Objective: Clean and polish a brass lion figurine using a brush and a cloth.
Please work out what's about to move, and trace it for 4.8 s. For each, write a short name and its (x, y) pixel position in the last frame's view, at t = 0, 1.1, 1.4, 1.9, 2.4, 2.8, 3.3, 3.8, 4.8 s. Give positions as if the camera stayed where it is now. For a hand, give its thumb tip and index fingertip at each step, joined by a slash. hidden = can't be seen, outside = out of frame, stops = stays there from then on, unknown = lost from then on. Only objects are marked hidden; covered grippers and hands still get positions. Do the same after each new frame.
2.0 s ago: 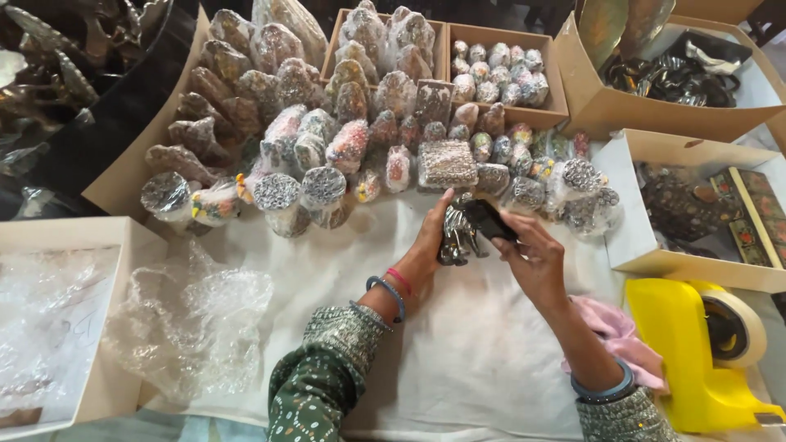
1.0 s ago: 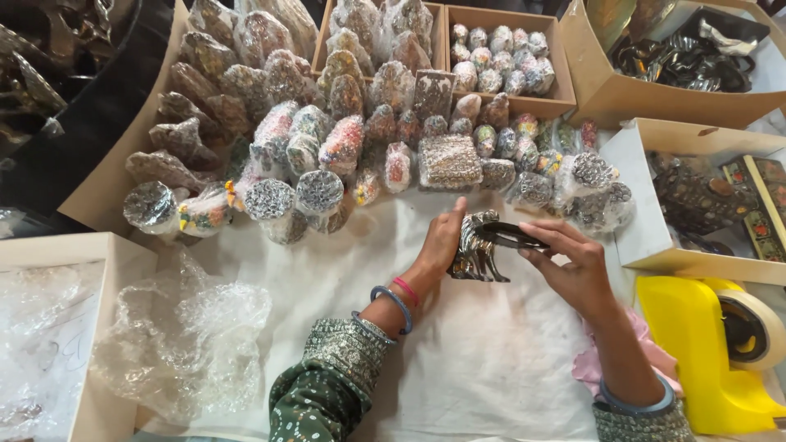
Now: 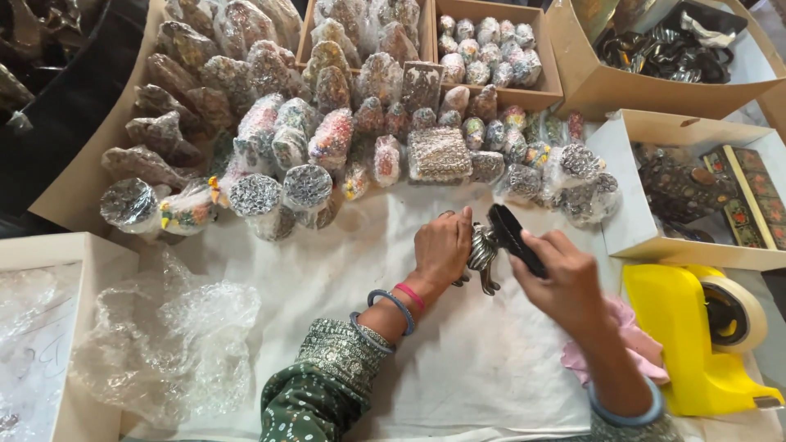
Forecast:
brass lion figurine: (480, 254) (465, 243) (463, 244) (463, 266) (466, 274) (457, 259) (456, 233) (460, 242) (444, 244)
black brush: (516, 241) (514, 241) (508, 237) (499, 252) (505, 251) (489, 238) (477, 261) (496, 248) (479, 241)
left hand: (467, 210)/(465, 234) (446, 196)/(445, 227) (443, 196)/(458, 222) (456, 208)/(467, 229) (475, 216)/(464, 242) (454, 198)/(454, 230) (421, 189)/(435, 217) (443, 201)/(437, 222) (540, 341)/(569, 309)
right hand: (515, 258)/(524, 232) (531, 256)/(529, 234) (523, 256)/(524, 230) (516, 273)/(508, 241) (521, 264)/(513, 241) (499, 258)/(498, 227) (472, 276)/(484, 255) (488, 273)/(518, 246) (475, 266)/(489, 247)

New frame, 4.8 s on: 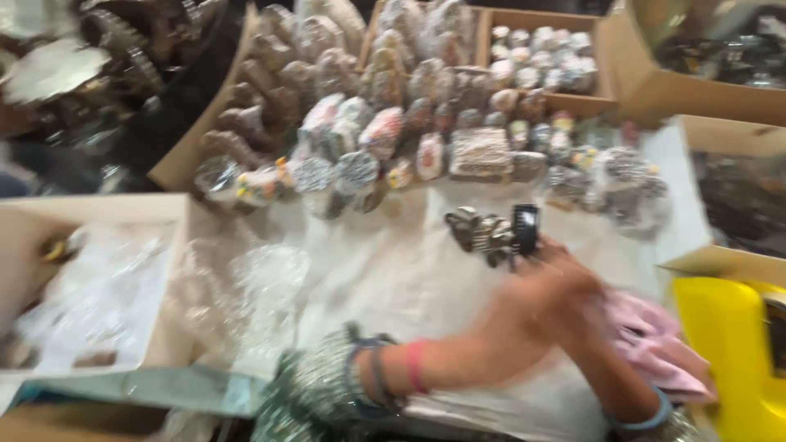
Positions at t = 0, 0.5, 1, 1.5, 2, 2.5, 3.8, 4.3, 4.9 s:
brass lion figurine: (480, 233) (480, 233) (480, 233) (498, 234) (496, 227) (498, 213) (500, 222) stops
black brush: (526, 233) (542, 239) (537, 235) (539, 238) (514, 261) (510, 237) (685, 262) (667, 261) (663, 272)
pink cloth: (651, 344) (651, 344) (651, 344) (651, 344) (651, 344) (651, 344) (651, 344) (651, 344) (620, 349)
right hand: (519, 258)/(535, 240) (535, 259)/(557, 237) (530, 258)/(552, 234) (529, 260)/(560, 230) (522, 277)/(523, 251) (518, 261)/(516, 231) (675, 282)/(709, 260) (660, 279)/(685, 261) (641, 382)/(646, 355)

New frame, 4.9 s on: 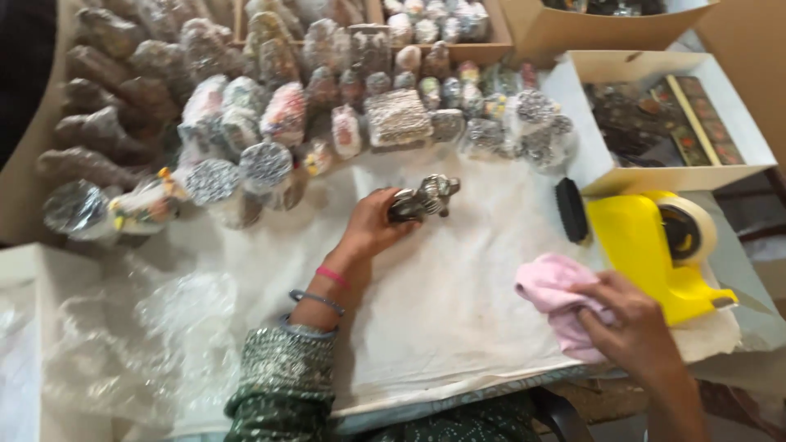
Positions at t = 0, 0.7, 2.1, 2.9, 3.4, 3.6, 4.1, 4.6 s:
brass lion figurine: (422, 199) (398, 214) (418, 195) (417, 202) (419, 200) (416, 198) (408, 199) (419, 198)
pink cloth: (561, 301) (407, 194) (433, 236) (451, 203) (441, 231) (434, 238) (463, 203) (443, 218)
left hand: (417, 225)/(410, 197) (407, 224)/(405, 201) (416, 221)/(407, 197) (415, 227)/(407, 200) (414, 220)/(400, 197) (411, 218)/(402, 196) (408, 226)/(404, 194) (408, 216)/(402, 173)
right hand: (574, 313)/(572, 288) (417, 190)/(418, 168) (438, 247)/(434, 219) (452, 181)/(444, 181) (442, 229)/(448, 191) (434, 243)/(445, 208) (454, 232)/(457, 199) (431, 228)/(449, 183)

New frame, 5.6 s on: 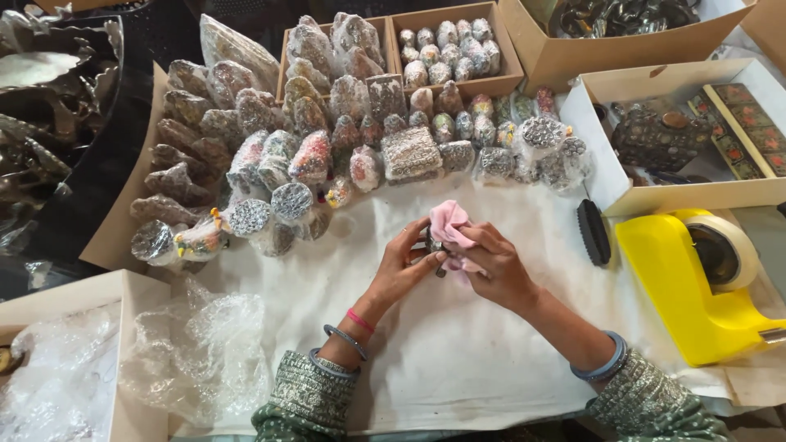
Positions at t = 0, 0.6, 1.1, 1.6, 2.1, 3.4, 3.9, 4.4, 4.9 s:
brass lion figurine: (435, 247) (432, 236) (435, 239) (447, 247) (430, 235) (429, 240) (430, 227) (425, 232) (435, 230)
pink cloth: (453, 236) (456, 242) (463, 240) (460, 224) (479, 224) (456, 246) (446, 268) (461, 249) (468, 266)
left hand: (443, 255)/(438, 218) (422, 240)/(427, 211) (423, 244)/(428, 211) (441, 261)/(446, 218) (420, 237)/(423, 213) (422, 234)/(417, 202) (425, 239)/(421, 207) (404, 228)/(409, 203) (408, 235)/(414, 205)
right hand: (462, 261)/(448, 242) (463, 252)/(456, 218) (473, 247)/(460, 219) (469, 236)/(453, 211) (486, 220)/(486, 204) (459, 254)/(452, 222) (446, 272)/(437, 257) (461, 250)/(460, 224) (464, 241)/(462, 233)

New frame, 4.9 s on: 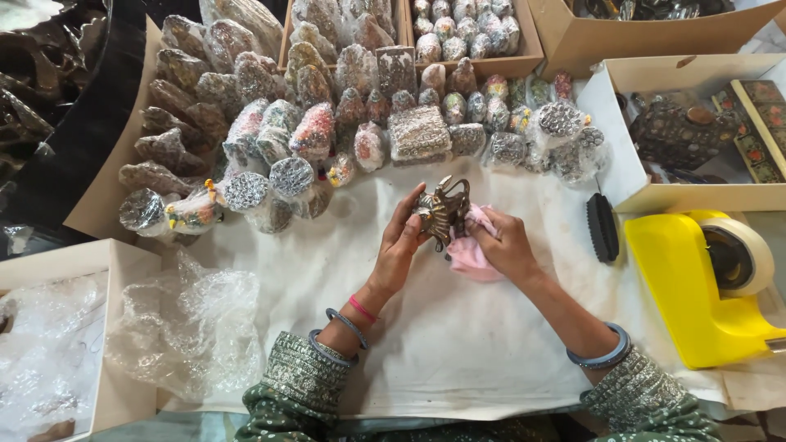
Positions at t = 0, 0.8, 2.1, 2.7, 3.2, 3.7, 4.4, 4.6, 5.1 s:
brass lion figurine: (442, 211) (473, 208) (464, 218) (473, 222) (476, 221) (471, 224) (448, 229) stops
pink cloth: (473, 249) (478, 251) (435, 251) (452, 260) (446, 244) (433, 262) (476, 229) (477, 229) (488, 247)
left hand: (414, 215)/(422, 184) (445, 234)/(446, 203) (438, 248)/(443, 222) (429, 246)/(443, 221) (425, 247)/(446, 218) (424, 217)/(437, 194) (448, 252)/(448, 220) (459, 255)/(456, 211) (461, 251)/(459, 206)
right hand: (471, 223)/(469, 215) (466, 229)/(479, 200) (448, 273)/(437, 239) (456, 276)/(452, 251) (441, 274)/(446, 239) (433, 273)/(436, 251) (478, 243)/(484, 200) (479, 238)/(483, 209) (495, 249)/(481, 224)

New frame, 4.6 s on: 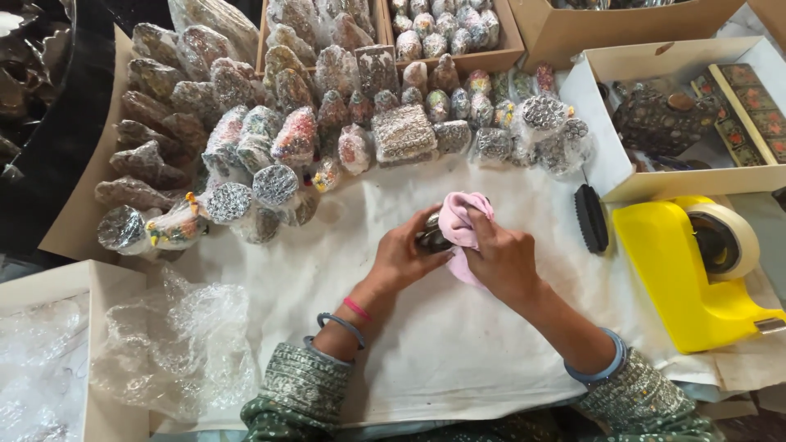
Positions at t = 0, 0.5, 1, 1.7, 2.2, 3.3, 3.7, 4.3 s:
brass lion figurine: (434, 233) (435, 233) (444, 222) (428, 212) (434, 213) (430, 210) (417, 223) (426, 220)
pink cloth: (463, 230) (475, 247) (491, 249) (474, 254) (473, 256) (481, 239) (447, 233) (457, 221)
left hand: (447, 256)/(441, 213) (449, 252)/(444, 207) (441, 244)/(438, 222) (425, 236)/(424, 210) (426, 235)/(425, 210) (412, 221)/(420, 206) stops
right hand: (466, 238)/(468, 209) (482, 249)/(467, 224) (487, 229)/(485, 206) (481, 239)/(471, 219) (475, 240)/(466, 215) (483, 225)/(478, 211) (455, 241)/(446, 216) (445, 225)/(456, 189)

